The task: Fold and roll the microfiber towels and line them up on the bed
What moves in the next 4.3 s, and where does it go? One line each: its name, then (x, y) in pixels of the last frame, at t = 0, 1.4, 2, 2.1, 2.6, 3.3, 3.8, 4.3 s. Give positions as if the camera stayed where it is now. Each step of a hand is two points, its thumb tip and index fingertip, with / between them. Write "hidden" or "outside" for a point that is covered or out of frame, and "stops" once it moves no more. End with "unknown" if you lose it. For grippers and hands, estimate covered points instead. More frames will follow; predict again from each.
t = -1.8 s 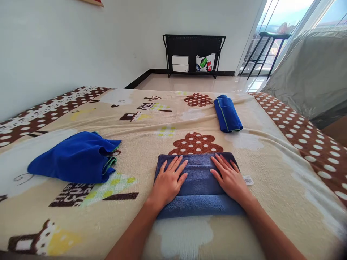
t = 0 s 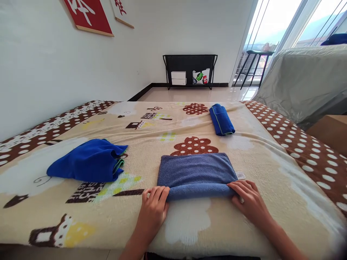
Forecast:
gray-blue towel with white lettering: (197, 177) (197, 181) (197, 180) (197, 181) (198, 192) (197, 188) (198, 187) (201, 186)
left hand: (161, 201)/(171, 191) (184, 177)/(181, 165) (165, 206)/(174, 190) (165, 200)/(175, 187) (191, 198)/(196, 184) (169, 194)/(178, 178) (177, 199)/(177, 179) (166, 186)/(169, 179)
right hand: (237, 194)/(229, 188) (214, 176)/(213, 164) (233, 202)/(224, 187) (231, 194)/(223, 186) (208, 200)/(200, 185) (225, 193)/(217, 176) (225, 196)/(221, 179) (233, 186)/(225, 176)

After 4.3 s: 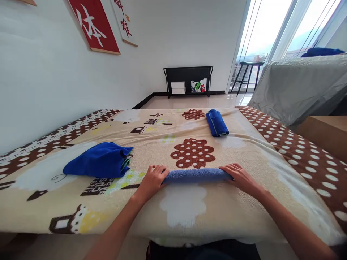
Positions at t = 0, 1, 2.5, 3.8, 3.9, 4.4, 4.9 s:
gray-blue towel with white lettering: (196, 176) (246, 175) (231, 122) stops
plain royal blue towel: (97, 160) (97, 160) (97, 160) (84, 135) (150, 143) (200, 169) (203, 178)
left hand: (167, 179)/(170, 173) (221, 236)/(216, 206) unknown
right hand: (226, 177)/(218, 169) (254, 160)/(244, 140) (239, 140)/(240, 132) (236, 166)/(234, 160) (221, 174)/(219, 162) (219, 167)/(215, 167) (223, 166)/(218, 163)

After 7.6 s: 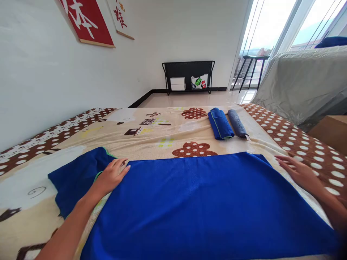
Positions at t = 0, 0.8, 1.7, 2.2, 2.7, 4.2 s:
plain royal blue towel: (203, 204) (197, 186) (201, 196) stops
left hand: (127, 169)/(127, 162) (134, 154)/(134, 154) (187, 163)/(188, 154) (143, 183)/(142, 166) unknown
right hand: (278, 162)/(277, 159) (259, 151)/(262, 151) (210, 163)/(209, 153) (255, 171)/(255, 157) unknown

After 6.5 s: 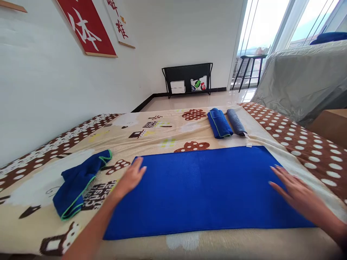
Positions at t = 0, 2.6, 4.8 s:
left hand: (147, 167)/(145, 160) (157, 191)/(161, 172) (135, 209)/(137, 186)
right hand: (262, 183)/(257, 165) (263, 212)/(262, 190) (257, 193)/(255, 173)

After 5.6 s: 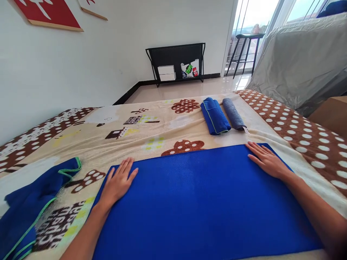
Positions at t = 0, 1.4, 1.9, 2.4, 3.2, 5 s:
plain royal blue towel: (196, 201) (198, 198) (200, 203) (214, 158) (178, 151) (189, 208)
left hand: (138, 171)/(136, 159) (193, 152)/(190, 148) (192, 144)/(188, 140) (52, 60)/(61, 72) (29, 185)/(39, 159) outside/(165, 242)

